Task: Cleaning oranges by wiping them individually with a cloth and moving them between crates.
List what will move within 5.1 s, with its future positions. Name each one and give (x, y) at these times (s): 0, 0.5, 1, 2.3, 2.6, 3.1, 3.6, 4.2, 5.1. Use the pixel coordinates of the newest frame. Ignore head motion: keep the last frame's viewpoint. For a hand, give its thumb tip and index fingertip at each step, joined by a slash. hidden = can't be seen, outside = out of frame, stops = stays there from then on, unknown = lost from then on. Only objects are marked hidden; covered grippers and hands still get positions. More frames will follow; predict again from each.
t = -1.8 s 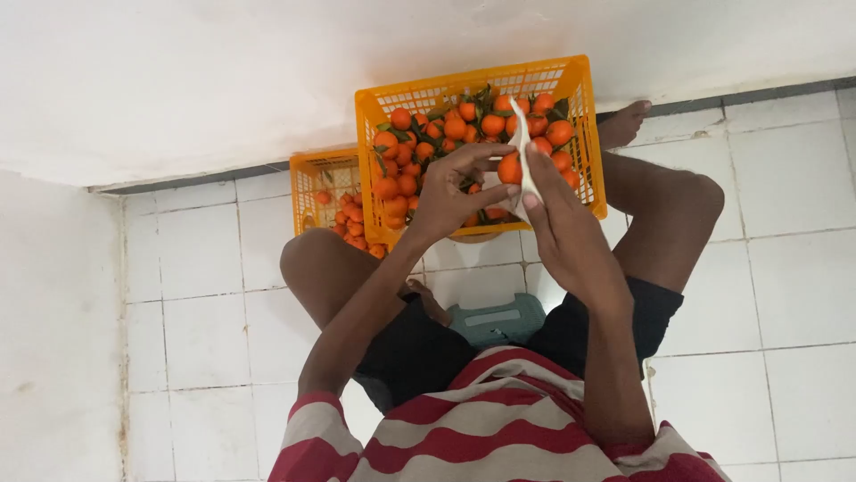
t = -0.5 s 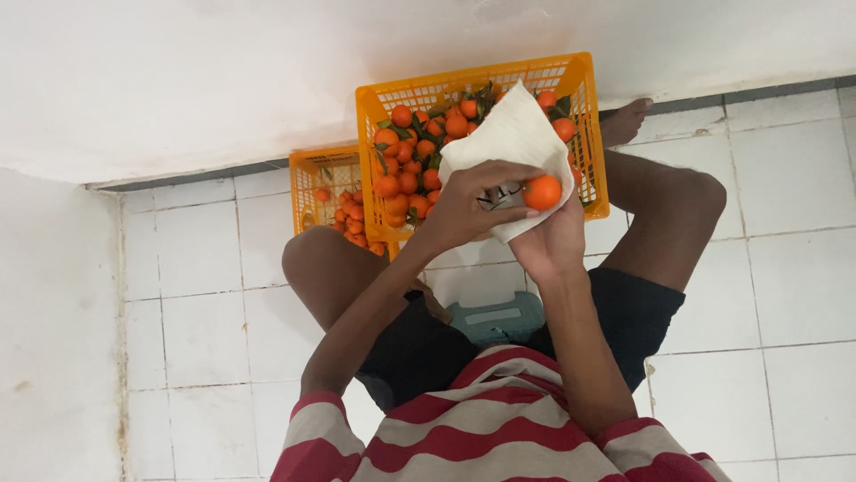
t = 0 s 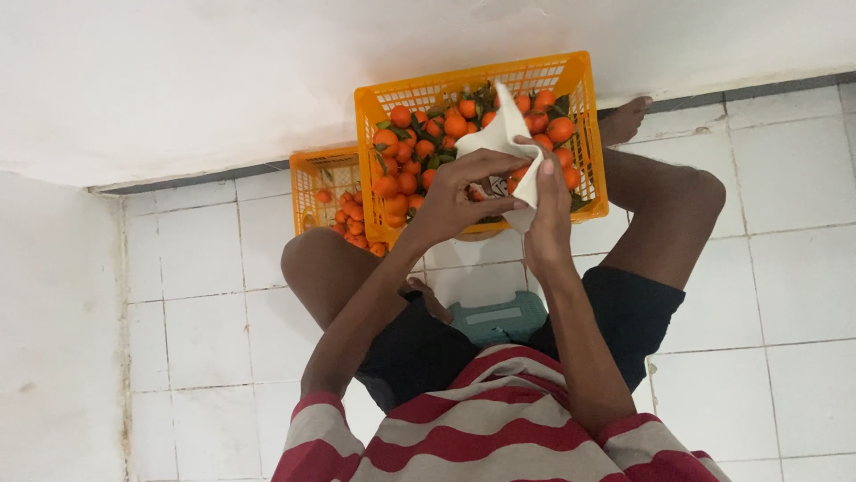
small orange: (518, 178) (516, 176) (507, 173) (509, 170) (491, 155) (501, 156) (506, 155) (505, 166) (510, 160)
left hand: (529, 206)/(529, 158) (517, 200)/(519, 156) (508, 192)/(506, 151) (509, 192)/(509, 153) (494, 176)/(490, 138) (500, 169)/(503, 139) (498, 176)/(500, 138) (500, 183)/(504, 147) (511, 183)/(507, 140)
right hand: (540, 157)/(519, 127) (546, 167)/(522, 135) (537, 173)/(516, 139) (535, 162)/(519, 126) (507, 176)/(504, 130) (515, 179)/(518, 134) (515, 177)/(527, 130) (516, 178)/(510, 137) (523, 174)/(538, 145)

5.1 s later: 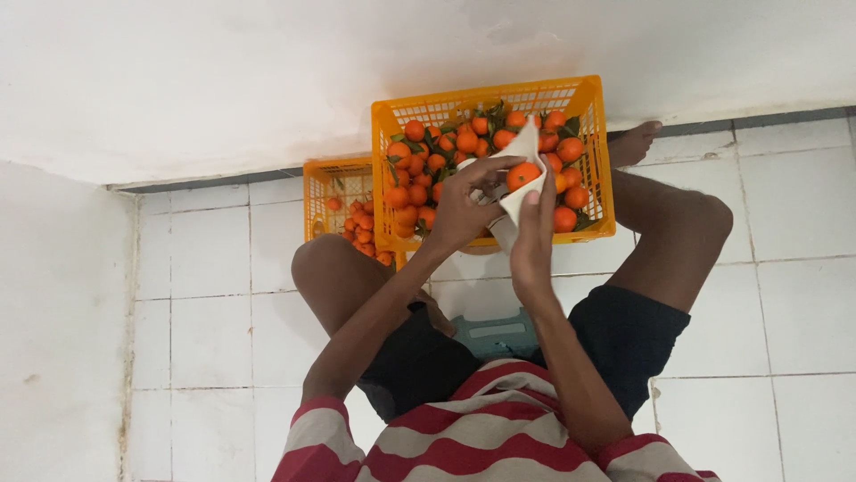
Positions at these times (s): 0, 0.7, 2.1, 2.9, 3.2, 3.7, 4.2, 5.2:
white printed cloth: (523, 157) (527, 153) (521, 159) (518, 153) (511, 150) (504, 154) (513, 181) (519, 155)
small orange: (523, 177) (517, 178) (529, 193) (517, 180) (523, 174) (514, 189) (510, 162) (527, 193)
left hand: (523, 199)/(520, 158) (514, 197)/(516, 160) (527, 218)/(534, 177) (522, 196)/(510, 163) (521, 197)/(513, 154) (499, 189)/(519, 170) (512, 177)/(506, 146) (514, 197)/(524, 177)
right hand: (536, 191)/(550, 164) (535, 206)/(534, 164) (560, 185)/(545, 151) (537, 186)/(533, 148) (548, 178)/(547, 152) (548, 182)/(519, 149) (529, 185)/(538, 155) (569, 190)/(548, 146)

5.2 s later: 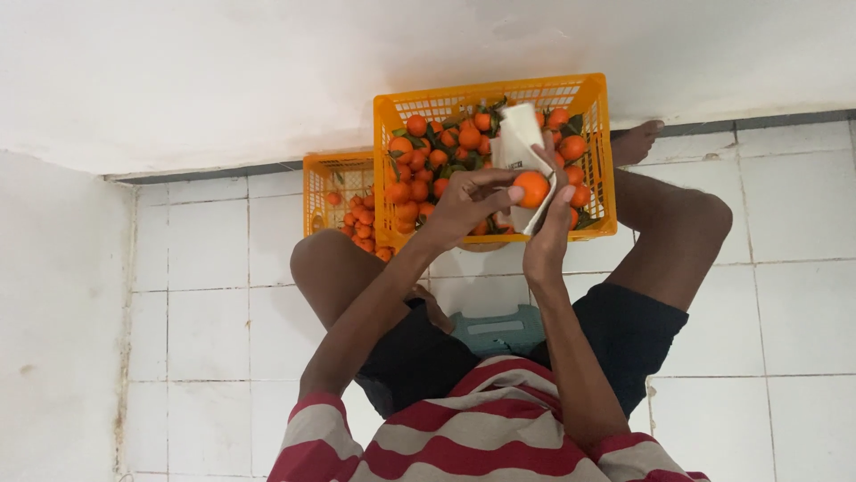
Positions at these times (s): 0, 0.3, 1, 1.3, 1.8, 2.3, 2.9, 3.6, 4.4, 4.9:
white printed cloth: (523, 150) (503, 153) (515, 182) (532, 157) (506, 205) (531, 212) (513, 179) (534, 168) (528, 195) (533, 200)
small orange: (530, 189) (522, 190) (514, 159) (527, 186) (532, 176) (539, 203) (524, 170) (538, 216) (514, 167) (314, 139)
left hand: (517, 192)/(527, 172) (514, 181)/(529, 174) (518, 177)/(510, 136) (530, 197)/(529, 159) (533, 198)/(530, 155) (535, 220)/(550, 182) (526, 189)/(517, 155) (545, 236)/(539, 197) (527, 185)/(508, 147) (326, 149)/(305, 132)
right hand: (573, 186)/(552, 141) (563, 186)/(530, 144) (557, 178)/(544, 142) (551, 191)/(558, 151) (556, 168)/(513, 159) (557, 172)/(522, 168) (523, 185)/(546, 150) (573, 164)/(553, 141) (561, 177)/(527, 157) (602, 190)/(587, 171)

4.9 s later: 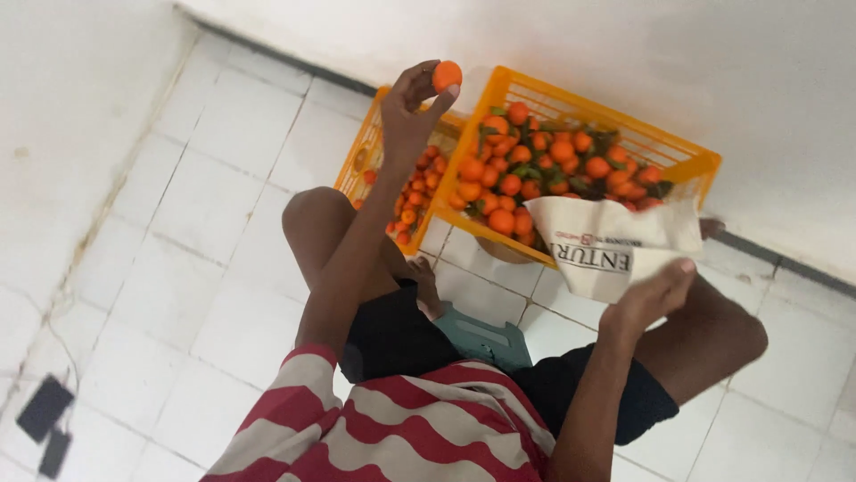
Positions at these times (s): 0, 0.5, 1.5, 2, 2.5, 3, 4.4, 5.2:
white printed cloth: (613, 241) (588, 231) (590, 220) (684, 226) (708, 239) (698, 238) (640, 210) (630, 226)
small orange with stem: (562, 151) (562, 151) (562, 151) (562, 151) (562, 151) (562, 143) (637, 194) (643, 202)
left hand: (454, 92)/(440, 64) (391, 215)/(376, 209) (408, 201)/(400, 193) (387, 108)/(370, 87) (548, 160)/(553, 141) (569, 151)/(560, 129) (626, 209)/(640, 173) (630, 216)/(654, 179)
right hand: (692, 265)/(678, 241) (647, 243)/(653, 223) (647, 223)/(645, 214) (768, 254)/(713, 251) (777, 280)/(769, 251) (781, 253)/(767, 236) (673, 216)/(675, 188) (651, 241)/(675, 202)

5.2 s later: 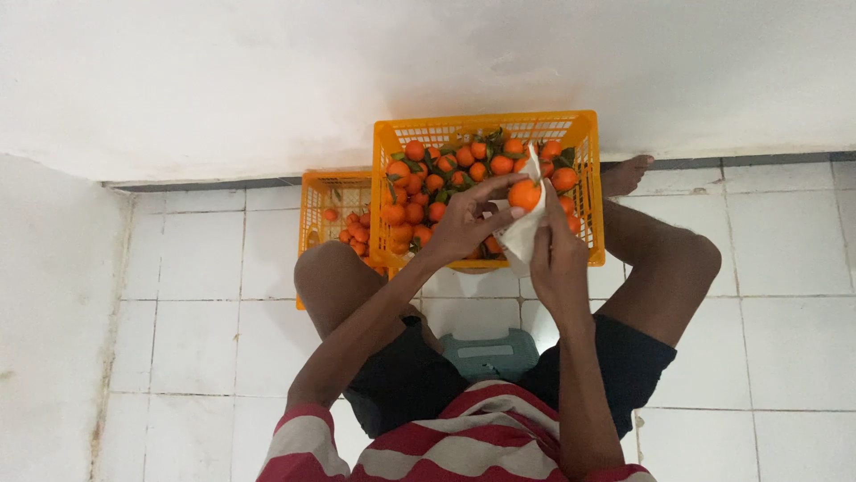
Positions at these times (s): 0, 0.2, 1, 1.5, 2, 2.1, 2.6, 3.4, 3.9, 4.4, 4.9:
white printed cloth: (523, 221) (531, 224) (528, 190) (528, 189) (536, 191) (544, 191) (538, 185) (524, 195) (533, 182) (529, 184) (526, 185)
small orange with stem: (524, 195) (527, 201) (535, 220) (529, 203) (536, 213) (544, 214) (533, 203) (536, 211) (532, 200) (533, 215) (527, 203)
left hand: (519, 212)/(525, 173) (526, 217)/(528, 177) (531, 237)/(537, 196) (512, 220)/(521, 180) (521, 232)/(539, 198) (529, 237)/(544, 195) (521, 223)/(527, 185) (528, 230)/(540, 193) (525, 221)/(524, 180) (531, 229)/(537, 194) (522, 226)/(519, 185)
right hand: (546, 226)/(547, 185) (553, 230)/(548, 188) (571, 200)/(544, 184) (530, 219)/(554, 204) (560, 219)/(575, 195) (572, 213)/(584, 188) (548, 222)/(555, 194) (559, 200)/(560, 182) (553, 203)/(562, 189) (565, 200)/(567, 177) (540, 220)/(557, 190)

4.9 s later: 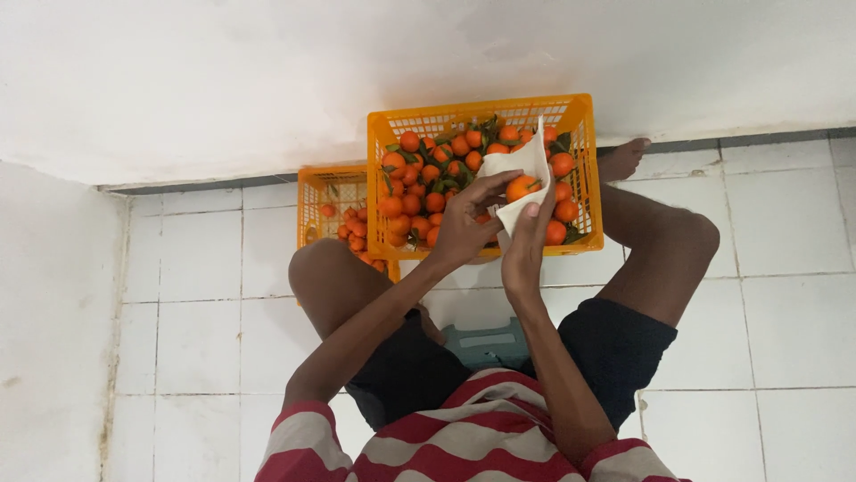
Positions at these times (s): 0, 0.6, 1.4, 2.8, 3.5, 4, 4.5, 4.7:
white printed cloth: (522, 170) (522, 176) (517, 177) (523, 172) (520, 171) (516, 178) (518, 186) (514, 187)
small orange with stem: (523, 189) (535, 203) (530, 212) (526, 197) (520, 191) (520, 192) (512, 184) (529, 216)
left hand: (519, 211)/(514, 170) (534, 221)/(537, 179) (523, 223)/(538, 188) (517, 213)/(530, 178) (512, 205)/(522, 174) (507, 204)/(520, 176) (506, 197)/(514, 161) (519, 223)/(534, 193)
right hand: (536, 204)/(552, 174) (567, 186)/(559, 160) (559, 197)/(539, 173) (560, 187)/(538, 159) (551, 196)/(540, 158) (546, 183)/(538, 158) (542, 190)/(537, 161) (559, 185)/(534, 162)

